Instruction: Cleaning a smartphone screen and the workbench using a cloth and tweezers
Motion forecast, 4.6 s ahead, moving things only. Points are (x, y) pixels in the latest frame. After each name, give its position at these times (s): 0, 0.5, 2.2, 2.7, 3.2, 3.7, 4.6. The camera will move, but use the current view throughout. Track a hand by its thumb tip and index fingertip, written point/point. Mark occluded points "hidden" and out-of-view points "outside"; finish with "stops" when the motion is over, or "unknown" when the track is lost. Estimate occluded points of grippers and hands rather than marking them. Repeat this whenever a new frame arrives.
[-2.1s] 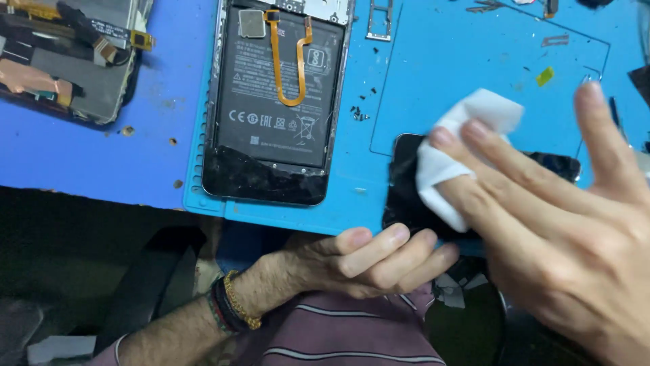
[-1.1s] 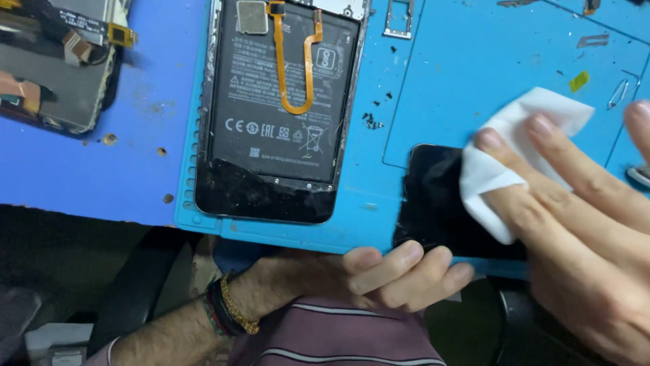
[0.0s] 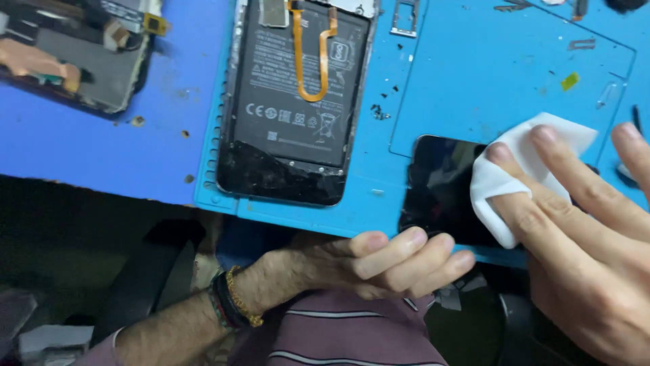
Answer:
white cleaning cloth: (524, 171) (517, 175) (521, 183) (540, 198) (544, 193) (539, 185) (540, 174)
right hand: (543, 214)/(488, 188) (539, 230)/(489, 195) (528, 272)/(488, 211) (551, 251)/(497, 214) (565, 230)/(505, 191) (552, 232)/(498, 191) (557, 220)/(500, 178)

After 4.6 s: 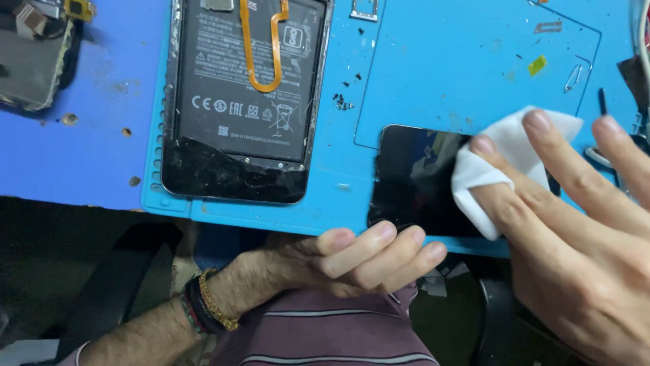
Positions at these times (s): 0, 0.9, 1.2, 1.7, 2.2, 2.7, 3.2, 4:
white cleaning cloth: (507, 163) (518, 168) (503, 148) (513, 150) (518, 154) (522, 158) (528, 173) (511, 163)
right hand: (524, 209)/(469, 168) (523, 211)/(484, 178) (525, 208)/(480, 175) (532, 204)/(492, 174) (532, 205)/(484, 164) (537, 210)/(485, 177) (549, 223)/(484, 180) (528, 225)/(474, 183)

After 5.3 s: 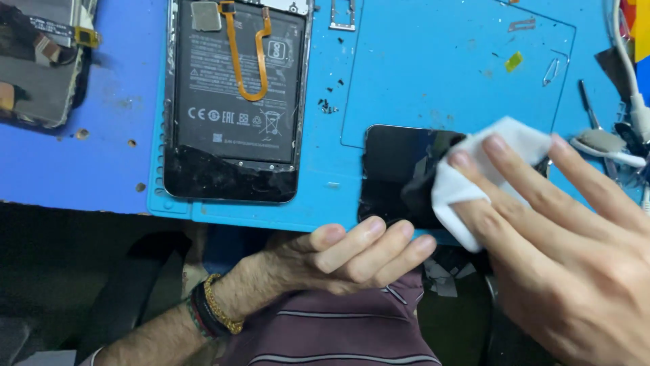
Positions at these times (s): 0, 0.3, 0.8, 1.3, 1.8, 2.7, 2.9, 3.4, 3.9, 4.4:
white cleaning cloth: (484, 177) (478, 189) (482, 170) (482, 172) (479, 163) (474, 175) (455, 152) (427, 169) (444, 169) (440, 164)
right hand: (505, 224)/(452, 183) (494, 237)/(448, 206) (498, 211)/(441, 174) (499, 207)/(446, 178) (493, 210)/(447, 180) (489, 219)/(438, 183) (474, 209)/(428, 175) (468, 218)/(430, 192) (481, 232)/(431, 203) (480, 222)/(425, 191)

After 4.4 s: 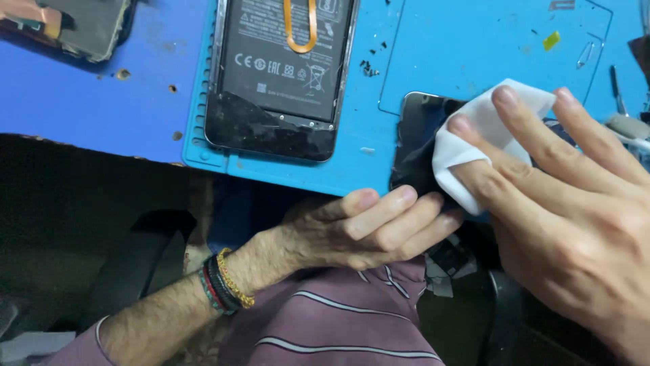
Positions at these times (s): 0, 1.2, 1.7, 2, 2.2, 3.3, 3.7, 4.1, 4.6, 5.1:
white cleaning cloth: (484, 138) (509, 160) (505, 145) (499, 135) (519, 149) (495, 140) (504, 168) (481, 152) stops
right hand: (523, 196)/(465, 166) (498, 219)/(476, 175) (489, 191)/(467, 155) (497, 196)/(467, 156) (501, 204)/(475, 164) (489, 202)/(464, 163) (487, 216)/(459, 176) (485, 196)/(446, 168) (501, 205)/(473, 178) (489, 214)/(460, 171)

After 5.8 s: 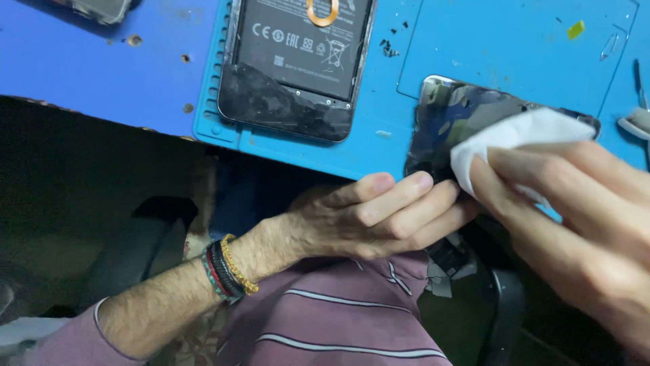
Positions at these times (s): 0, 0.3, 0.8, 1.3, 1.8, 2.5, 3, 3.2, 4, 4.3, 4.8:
white cleaning cloth: (516, 148) (490, 137) (495, 141) (484, 149) (500, 146) (503, 148) (512, 137) (512, 135) (525, 81) (474, 118) (460, 122)
left hand: (445, 220)/(473, 205) (439, 216)/(468, 202) (438, 215)/(464, 203) (438, 217)/(467, 204) (439, 213)/(465, 200) (438, 216)/(465, 202) (441, 213)/(465, 200) (443, 212)/(467, 201) (442, 219)/(465, 200) (443, 219)/(466, 204) (430, 225)/(458, 211)
right hand: (502, 202)/(474, 158) (490, 204)/(461, 163) (486, 182)/(454, 156) (486, 186)/(454, 151) (493, 200)/(469, 165) (500, 184)/(475, 154) (503, 163)/(477, 139) (506, 159)/(477, 132) (494, 133)/(471, 98) (477, 156)/(453, 111) (446, 167)/(421, 129)

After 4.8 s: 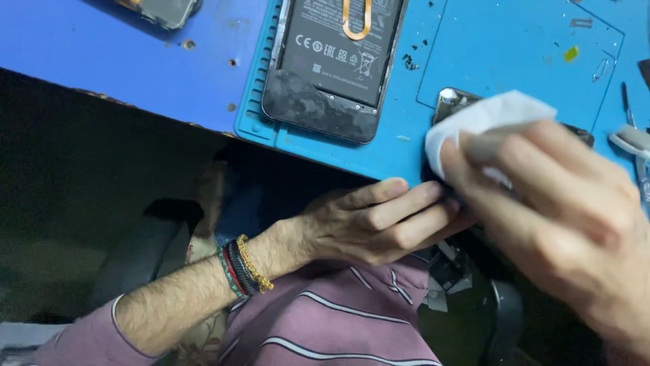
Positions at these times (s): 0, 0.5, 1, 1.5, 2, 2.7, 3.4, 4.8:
white cleaning cloth: (485, 132) (495, 89) (498, 135) (497, 151) (492, 142) (488, 132) (491, 112) (474, 171)
left hand: (446, 228)/(474, 214) (448, 222)/(473, 211) (449, 233)/(474, 213) (445, 229)/(471, 213) (425, 214)/(439, 215) (416, 201)/(428, 200) (430, 235)/(442, 199) (395, 215)/(410, 217)
right hand: (472, 172)/(449, 137) (495, 131)/(450, 103) (496, 109)/(456, 89) (481, 211)/(458, 155) (481, 193)/(463, 155) (519, 153)/(458, 133) (495, 151)/(456, 125) (485, 200)/(438, 176)

